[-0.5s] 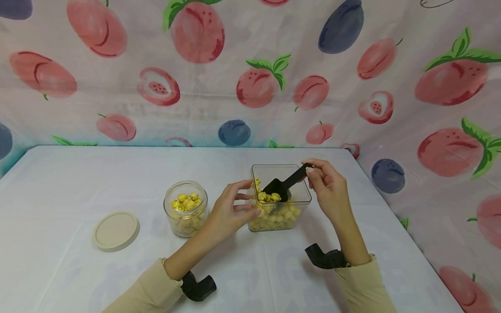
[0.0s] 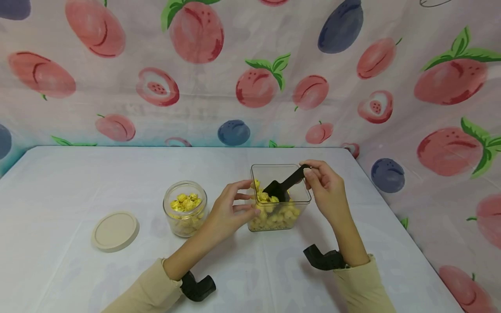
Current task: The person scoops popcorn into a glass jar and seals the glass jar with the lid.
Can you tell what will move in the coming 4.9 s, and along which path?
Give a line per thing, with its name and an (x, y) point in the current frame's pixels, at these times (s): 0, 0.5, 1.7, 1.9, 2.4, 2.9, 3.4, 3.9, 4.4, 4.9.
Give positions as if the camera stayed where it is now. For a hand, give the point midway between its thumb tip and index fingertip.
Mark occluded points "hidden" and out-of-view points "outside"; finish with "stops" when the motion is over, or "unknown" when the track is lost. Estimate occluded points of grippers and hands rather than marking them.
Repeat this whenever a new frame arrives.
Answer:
black plastic scoop: (283, 187) (282, 188) (283, 184) (285, 184) (287, 181) (288, 175) (292, 172) (287, 173) (291, 172) (287, 172)
right hand: (302, 168) (302, 168) (307, 169) (309, 169) (313, 169) stops

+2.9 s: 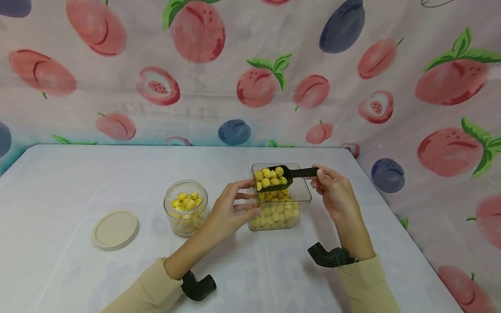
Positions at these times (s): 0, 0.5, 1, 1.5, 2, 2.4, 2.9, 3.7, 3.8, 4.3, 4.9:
black plastic scoop: (289, 175) (293, 172) (288, 173) (292, 172) (287, 172) (290, 172) (295, 171) (292, 171) (293, 171) (296, 169) (300, 167)
right hand: (315, 168) (319, 167) (315, 167) (317, 167) (316, 166) (317, 166) (321, 167) (317, 167) (318, 167) (321, 166) (326, 164)

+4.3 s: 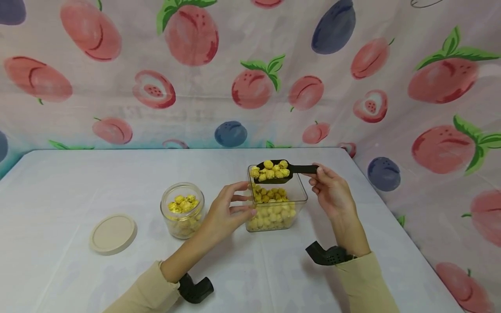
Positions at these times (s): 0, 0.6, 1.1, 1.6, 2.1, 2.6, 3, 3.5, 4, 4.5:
black plastic scoop: (291, 170) (295, 167) (293, 165) (289, 166) (277, 169) (265, 171) (259, 173) (249, 177) (239, 182) (231, 188)
left hand: (255, 196) (255, 195) (254, 195) (238, 185) (207, 186) (180, 196) (173, 199) (172, 204) stops
right hand: (316, 166) (321, 163) (320, 162) (317, 162) (307, 165) (297, 166) (292, 169) (282, 174) (272, 178) (264, 183)

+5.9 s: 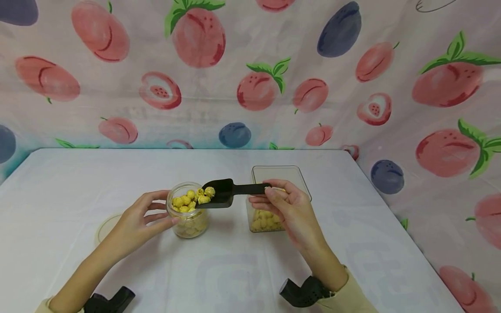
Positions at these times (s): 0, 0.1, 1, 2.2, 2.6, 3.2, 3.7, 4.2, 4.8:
black plastic scoop: (232, 190) (232, 190) (231, 188) (269, 171) (289, 165) (300, 169) (296, 176) (290, 180) (288, 182)
left hand: (178, 206) (178, 206) (177, 206) (176, 201) (180, 197) (236, 200) (254, 197) (256, 199) (257, 200)
right hand: (265, 185) (265, 185) (264, 183) (307, 163) (328, 156) (335, 154) (317, 160) (303, 166) (303, 168)

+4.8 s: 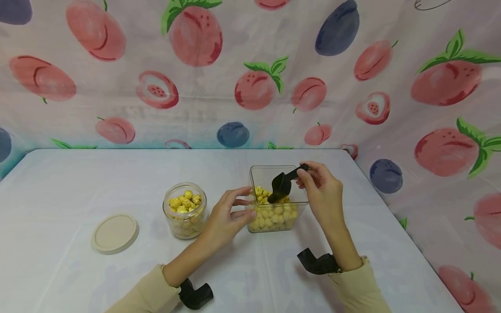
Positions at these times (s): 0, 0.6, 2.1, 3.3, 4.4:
black plastic scoop: (286, 182) (277, 187) (276, 187) (278, 186) (284, 182)
right hand: (301, 168) (292, 172) (291, 173) (301, 171) (309, 170)

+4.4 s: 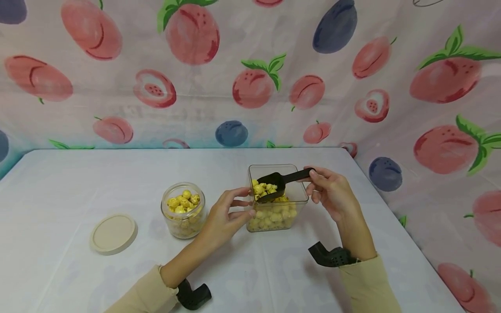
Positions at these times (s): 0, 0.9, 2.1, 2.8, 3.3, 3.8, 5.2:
black plastic scoop: (283, 181) (288, 174) (288, 172) (289, 170) (291, 168) (289, 167) (260, 174)
right hand: (308, 169) (315, 168) (314, 167) (315, 165) (316, 164) (317, 163) (294, 169)

